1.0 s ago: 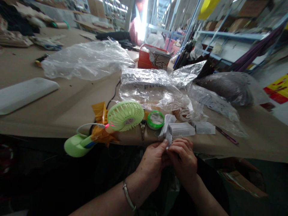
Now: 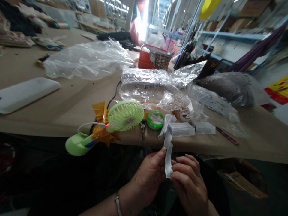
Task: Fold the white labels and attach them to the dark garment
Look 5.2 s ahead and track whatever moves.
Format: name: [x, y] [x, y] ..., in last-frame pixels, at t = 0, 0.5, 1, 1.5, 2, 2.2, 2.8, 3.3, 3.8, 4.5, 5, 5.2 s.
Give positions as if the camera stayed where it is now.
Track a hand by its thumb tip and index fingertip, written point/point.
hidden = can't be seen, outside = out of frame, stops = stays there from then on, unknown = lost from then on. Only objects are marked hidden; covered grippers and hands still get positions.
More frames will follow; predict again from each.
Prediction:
white printed label: [168, 161] [161, 178] [161, 176] [159, 181] [157, 182] [156, 183] [154, 188] [147, 186] [150, 193] [149, 193] [143, 188] [141, 178]
white printed label: hidden hidden [177, 156] [158, 189] hidden hidden hidden hidden hidden hidden hidden hidden
left hand: [167, 149]/[174, 158] [170, 163]/[170, 167] [168, 162]/[171, 164] [168, 165]/[171, 168] [165, 165]/[165, 169] [165, 167]/[164, 172] [163, 167]/[165, 170] [155, 169]/[156, 172] [158, 172]/[163, 182] [158, 174]/[161, 186] [152, 170]/[154, 183] [149, 169]/[151, 181]
right hand: [175, 177]/[171, 179] [178, 145]/[178, 134] [182, 162]/[178, 162] [167, 186]/[161, 189] [198, 145]/[205, 131] [197, 144]/[200, 133] [173, 192]/[166, 194] [154, 196]/[148, 200] [164, 178]/[162, 165] [156, 179]/[151, 161] [154, 167]/[151, 165] [148, 164]/[148, 166]

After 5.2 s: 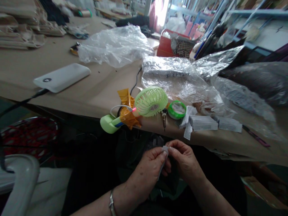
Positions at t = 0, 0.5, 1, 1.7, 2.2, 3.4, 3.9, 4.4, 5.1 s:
white printed label: [163, 160] [163, 139] [164, 135] [164, 134] [161, 144] hidden hidden hidden hidden
white printed label: hidden hidden hidden hidden [188, 130] [173, 158] [178, 159] [177, 163] [171, 163]
white printed label: hidden hidden hidden hidden hidden hidden [192, 149] [177, 165] hidden
left hand: [171, 152]/[173, 163] [164, 140]/[168, 141] [163, 135]/[166, 139] [161, 131]/[165, 137] [160, 138]/[163, 143] [180, 145]/[181, 147] [183, 148]/[187, 148] [186, 151]/[185, 152] [178, 149]/[178, 152]
right hand: [169, 149]/[168, 151] [166, 139]/[167, 142] [167, 135]/[166, 136] [167, 133]/[166, 135] [169, 146]/[167, 143] [200, 138]/[200, 127] [197, 156]/[194, 155] [185, 169]/[178, 167] [234, 144]/[229, 140]

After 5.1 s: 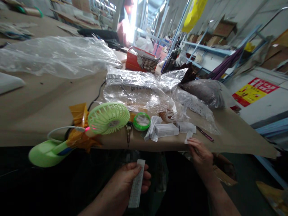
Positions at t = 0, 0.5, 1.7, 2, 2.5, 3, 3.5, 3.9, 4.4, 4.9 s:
white printed label: [137, 184] [132, 186] [134, 201] [133, 196] [129, 194] [132, 174] [127, 161] [127, 156] [128, 152] [127, 152]
white printed label: [188, 137] [133, 189] hidden hidden hidden hidden hidden hidden hidden hidden
left hand: [145, 165]/[146, 168] [140, 169]/[140, 170] [147, 180]/[150, 189] [146, 177]/[148, 184] [140, 175]/[144, 182] [138, 174]/[140, 183] [129, 162]/[134, 163] [126, 154]/[130, 159] [125, 151]/[130, 155] [125, 151]/[129, 155]
right hand: [192, 146]/[188, 143] [138, 192]/[131, 196] [144, 190]/[138, 179] [139, 181]/[135, 167] [141, 180]/[136, 166] [138, 168]/[139, 172] [132, 159]/[132, 162] [132, 153]/[132, 156] [132, 150]/[132, 153] [132, 150]/[131, 152]

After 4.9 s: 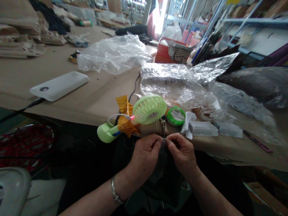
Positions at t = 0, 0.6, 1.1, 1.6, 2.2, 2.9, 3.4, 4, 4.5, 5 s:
white printed label: hidden [188, 132] [190, 134] [184, 155] [180, 161] [183, 168] [184, 168] [179, 169] [178, 179] [173, 166]
white printed label: hidden hidden hidden hidden [199, 138] [181, 176] [183, 176] hidden hidden hidden
white printed label: hidden hidden hidden hidden hidden hidden hidden [225, 139] [183, 164] hidden
left hand: [161, 141]/[165, 146] [162, 156]/[165, 153] [178, 157]/[181, 162] [193, 145]/[192, 149] [187, 149]/[189, 153] [198, 160]/[198, 162] [195, 158]/[195, 160] [189, 157]/[187, 160] [193, 162]/[194, 160] [181, 151]/[181, 156]
right hand: [167, 142]/[166, 143] [192, 140]/[191, 133] [193, 139]/[191, 140] [189, 170]/[185, 171] [205, 142]/[201, 140] [188, 175]/[183, 177] [191, 180]/[186, 174] [226, 148]/[224, 141] [192, 182]/[186, 181] [180, 175]/[174, 177]

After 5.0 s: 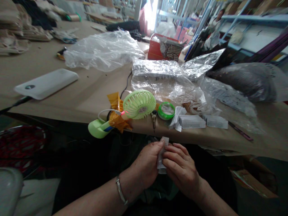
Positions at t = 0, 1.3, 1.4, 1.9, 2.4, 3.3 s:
white printed label: [162, 156] [160, 163] [158, 165] [156, 155] [153, 139] [153, 136]
left hand: [169, 142]/[169, 147] [168, 153]/[172, 159] [168, 153]/[171, 159] [162, 148]/[165, 157] [154, 141]/[157, 143] [152, 134]/[155, 141]
right hand: [168, 164]/[162, 165] [166, 156]/[163, 142] [165, 156]/[161, 144] [161, 145]/[161, 149] [156, 138]/[156, 141] [156, 134]/[156, 137]

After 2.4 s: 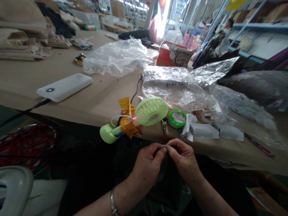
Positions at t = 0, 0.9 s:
left hand: [166, 150]/[169, 153] [163, 142]/[166, 150]

